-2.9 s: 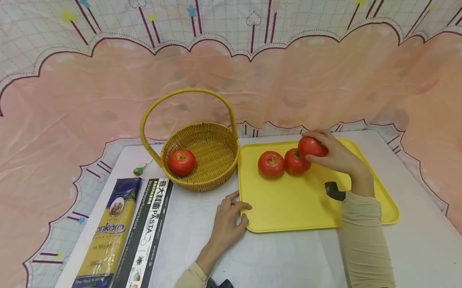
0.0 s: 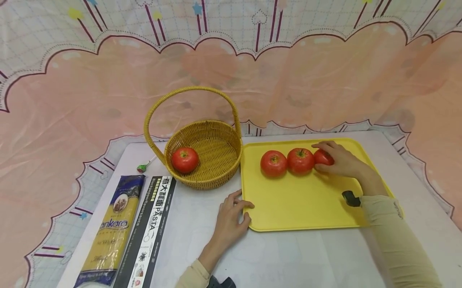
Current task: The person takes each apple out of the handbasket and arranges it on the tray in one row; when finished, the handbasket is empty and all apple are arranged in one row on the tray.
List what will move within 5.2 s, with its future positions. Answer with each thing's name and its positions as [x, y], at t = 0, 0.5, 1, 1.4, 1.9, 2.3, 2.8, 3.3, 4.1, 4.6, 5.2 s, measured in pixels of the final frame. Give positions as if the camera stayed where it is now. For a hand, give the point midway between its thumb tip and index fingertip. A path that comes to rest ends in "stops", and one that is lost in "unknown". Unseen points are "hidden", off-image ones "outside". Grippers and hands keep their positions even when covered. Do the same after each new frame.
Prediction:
right hand: [309, 157] [301, 151] [284, 151] [269, 150] [254, 152] [241, 153] [228, 156] [214, 158] [196, 159] [187, 161] [180, 163]

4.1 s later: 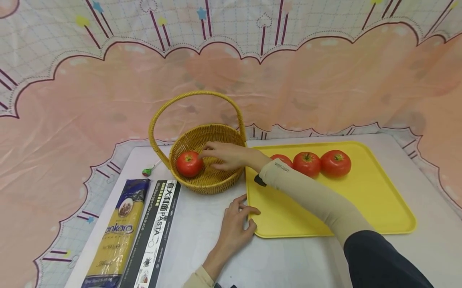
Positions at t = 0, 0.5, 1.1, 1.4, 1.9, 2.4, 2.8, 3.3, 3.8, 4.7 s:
red apple: [189, 164] [189, 164] [189, 164] [188, 165] [188, 166] [192, 166] [196, 165] [202, 164] [210, 160] [222, 155]
right hand: [200, 163] [192, 165] [185, 167] [182, 169] [182, 171] [183, 174] [187, 171] [193, 167] [200, 162] [211, 158]

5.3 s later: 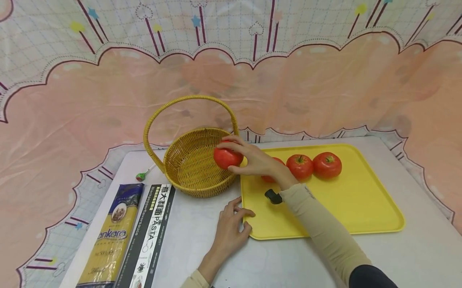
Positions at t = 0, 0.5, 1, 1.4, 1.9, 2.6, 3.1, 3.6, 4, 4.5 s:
red apple: [228, 155] [241, 154] [255, 152] [266, 150] [281, 149] [301, 146] [313, 145] [320, 144] [334, 146] [350, 149]
right hand: [219, 158] [232, 158] [245, 155] [257, 154] [273, 150] [292, 146] [304, 144] [311, 142] [324, 144] [338, 145]

